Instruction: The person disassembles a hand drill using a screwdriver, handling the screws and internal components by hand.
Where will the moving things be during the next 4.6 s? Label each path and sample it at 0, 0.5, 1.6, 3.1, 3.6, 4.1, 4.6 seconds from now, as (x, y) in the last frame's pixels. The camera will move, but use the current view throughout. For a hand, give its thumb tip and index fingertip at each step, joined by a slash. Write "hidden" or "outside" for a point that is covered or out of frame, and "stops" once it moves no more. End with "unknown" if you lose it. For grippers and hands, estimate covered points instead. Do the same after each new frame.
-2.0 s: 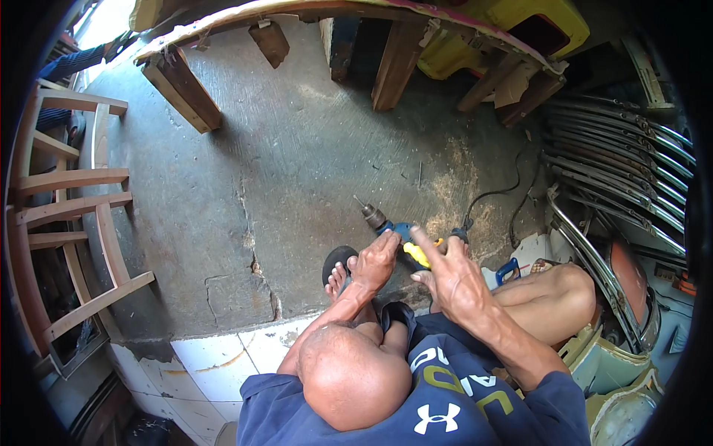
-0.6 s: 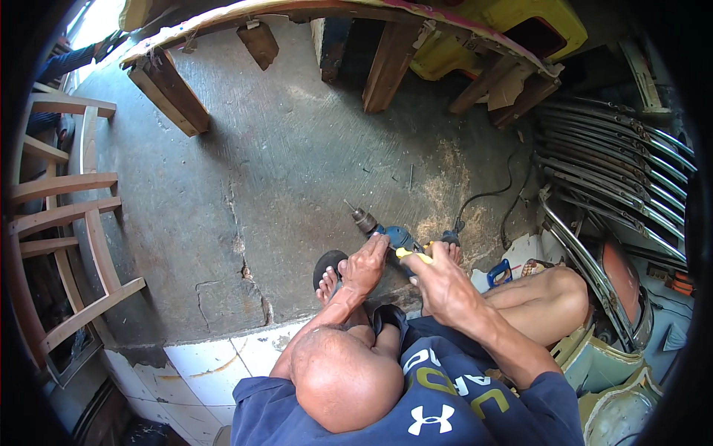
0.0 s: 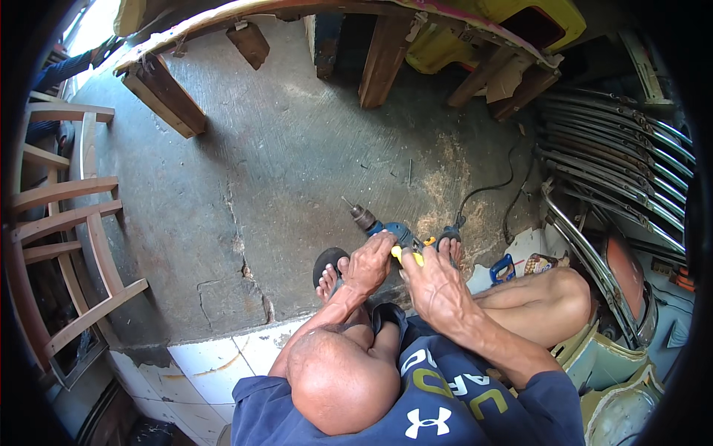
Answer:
yellow-handled screwdriver: (403, 255) (405, 257) (397, 260) (472, 292) (472, 291) (433, 282) (429, 271)
blue corded electric drill: (396, 233) (394, 233) (396, 235) (398, 245) (393, 249) (402, 244) (396, 239)
left hand: (387, 252)/(393, 239) (389, 249)/(390, 238) (391, 245)/(387, 238) (357, 247)/(367, 236) (355, 244)/(357, 224) (370, 216)/(368, 208) (394, 270)/(410, 260)
right hand: (404, 277)/(408, 260) (412, 279)/(404, 256) (417, 286)/(401, 260) (486, 310)/(491, 285) (478, 311)/(491, 290) (433, 299)/(442, 278) (430, 284)/(434, 268)

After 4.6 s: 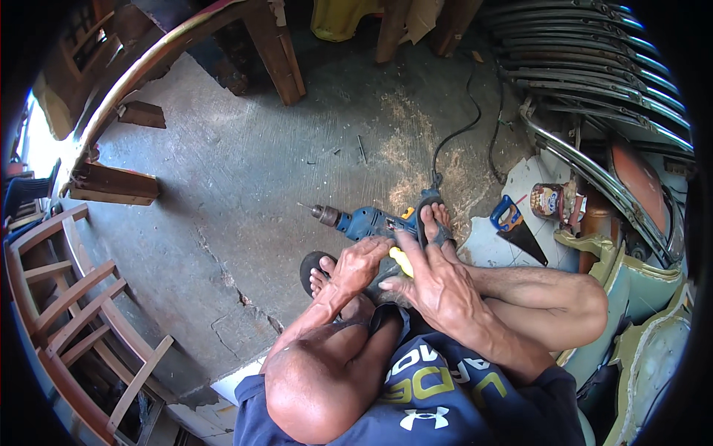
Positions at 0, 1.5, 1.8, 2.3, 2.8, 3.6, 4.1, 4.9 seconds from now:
yellow-handled screwdriver: (399, 258) (401, 254) (416, 252) (446, 270) (436, 269) (439, 280) (436, 270) (434, 269)
blue corded electric drill: (370, 224) (379, 223) (381, 224) (385, 230) (388, 232) (392, 232) (383, 227) (382, 231)
left hand: (378, 256)/(390, 241) (380, 247)/(379, 243) (378, 249)/(375, 226) (369, 254)/(374, 215) (369, 244)/(390, 212) (372, 239)/(391, 214) (406, 253)/(418, 231) (407, 259)/(409, 250)
right hand: (402, 272)/(404, 252) (400, 278)/(389, 247) (428, 270)/(424, 247) (453, 281)/(452, 265) (441, 279)/(449, 272) (433, 271)/(432, 285) (437, 270)/(439, 275) (435, 278)/(437, 268)

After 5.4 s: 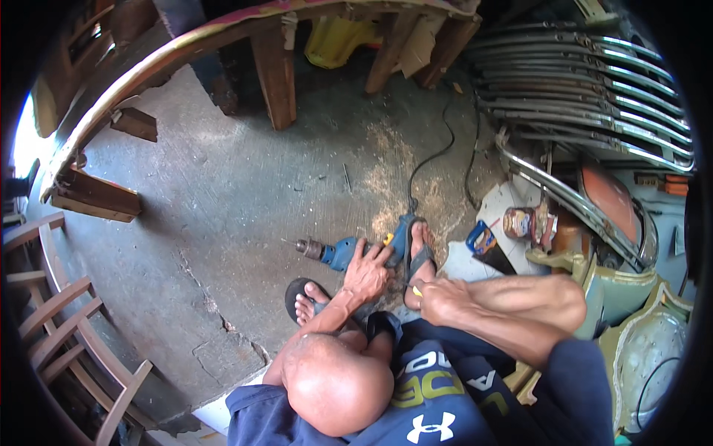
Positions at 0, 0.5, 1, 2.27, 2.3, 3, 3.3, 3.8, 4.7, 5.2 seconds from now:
yellow-handled screwdriver: (417, 291) (420, 288) (440, 284) (424, 272) (422, 271) (423, 286) (431, 296) (430, 292) stops
blue corded electric drill: (363, 252) (364, 250) (375, 260) (380, 262) (381, 261) (367, 256) stops
left hand: (389, 282)/(388, 275) (390, 281)/(392, 272) (366, 277)/(375, 238) (369, 274)/(380, 242) (368, 274)/(379, 242) (399, 284)/(397, 282) (400, 282)/(398, 280) (401, 284)/(400, 279) (398, 282)/(398, 277) (396, 280)/(397, 275)
right hand: (417, 295)/(415, 284) (420, 295)/(424, 282) (450, 300)/(450, 281) (447, 267)/(429, 274) (447, 262)/(429, 269) (410, 309)/(417, 296) (419, 293)/(427, 300) (429, 299)/(426, 274) (439, 306)/(424, 282) (443, 307)/(432, 285)

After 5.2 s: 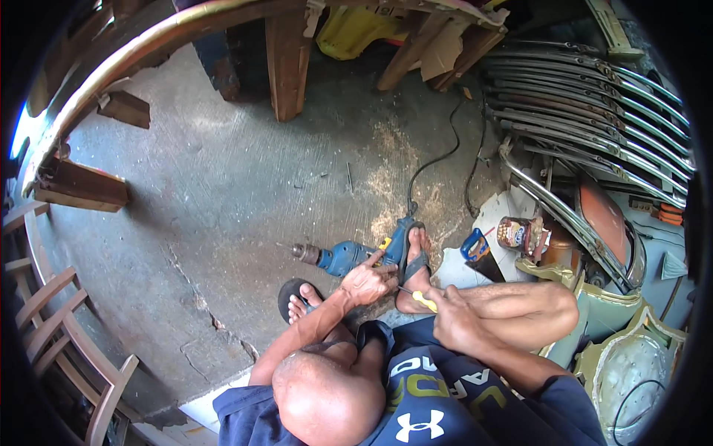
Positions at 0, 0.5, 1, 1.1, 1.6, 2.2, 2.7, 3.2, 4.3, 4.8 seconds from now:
yellow-handled screwdriver: (422, 299) (424, 294) (424, 299) (420, 296) (425, 295) (422, 299) (424, 297) (437, 293) (429, 286) (431, 288)
blue corded electric drill: (361, 256) (358, 254) (358, 256) (357, 254) (358, 255) (356, 255) (352, 252) (366, 250) (363, 242) (363, 244)
left hand: (389, 284)/(391, 278) (390, 285)/(391, 279) (388, 287)/(399, 284) (385, 284)/(399, 282) (387, 283)/(397, 280) (384, 283)/(391, 282) (389, 280)/(392, 279) (401, 277)/(396, 277) stops
right hand: (437, 316)/(428, 294) (440, 307)/(431, 285) (427, 308)/(430, 287) (427, 304)/(431, 288) (429, 307)/(425, 290) (428, 320)/(421, 306) (438, 310)/(432, 288) (438, 303)/(436, 278) (430, 288)/(421, 270) (427, 294)/(421, 270)

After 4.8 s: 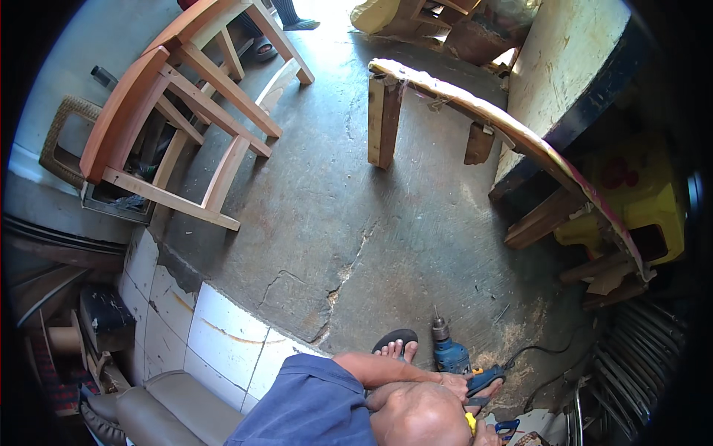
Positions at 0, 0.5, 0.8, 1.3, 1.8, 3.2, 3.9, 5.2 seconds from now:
yellow-handled screwdriver: (470, 421) (473, 417) (485, 422) (540, 430) (511, 414) (504, 407) (501, 407) hidden
blue corded electric drill: (455, 360) (454, 360) (479, 358) (544, 385) (528, 378) (525, 394) (534, 397) (518, 390)
left hand: (453, 399)/(452, 397) (453, 399)/(457, 398) (459, 374)/(473, 371) (468, 368)/(503, 349) (462, 362)/(494, 347) (465, 378)/(491, 355) (472, 387)/(482, 386) (470, 383)/(479, 381)
right hand: (466, 422)/(476, 406) (468, 425)/(475, 410) (490, 438)/(495, 420) (530, 445)/(546, 435) (506, 417)/(516, 413) (495, 415)/(503, 413) (489, 421)/(498, 415) (487, 417)/(496, 409)

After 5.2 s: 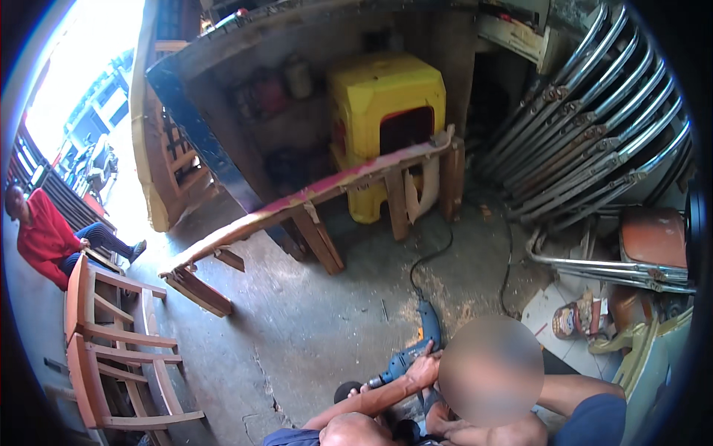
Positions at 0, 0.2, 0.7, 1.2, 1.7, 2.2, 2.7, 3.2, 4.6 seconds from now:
left hand: (441, 365)/(447, 357) (442, 364)/(447, 358) (453, 365)/(460, 351) (462, 381)/(469, 368) (459, 378)/(465, 365) (464, 383)/(469, 365) (462, 376)/(465, 362) (458, 379)/(466, 364) (446, 378)/(456, 371)
right hand: (457, 379)/(462, 366) (461, 380)/(460, 369) (445, 340)/(455, 331) (440, 346)/(452, 332) (438, 346)/(450, 332) (440, 347)/(450, 335) (441, 345)/(447, 337) (444, 349)/(449, 338) (435, 350)/(442, 333)

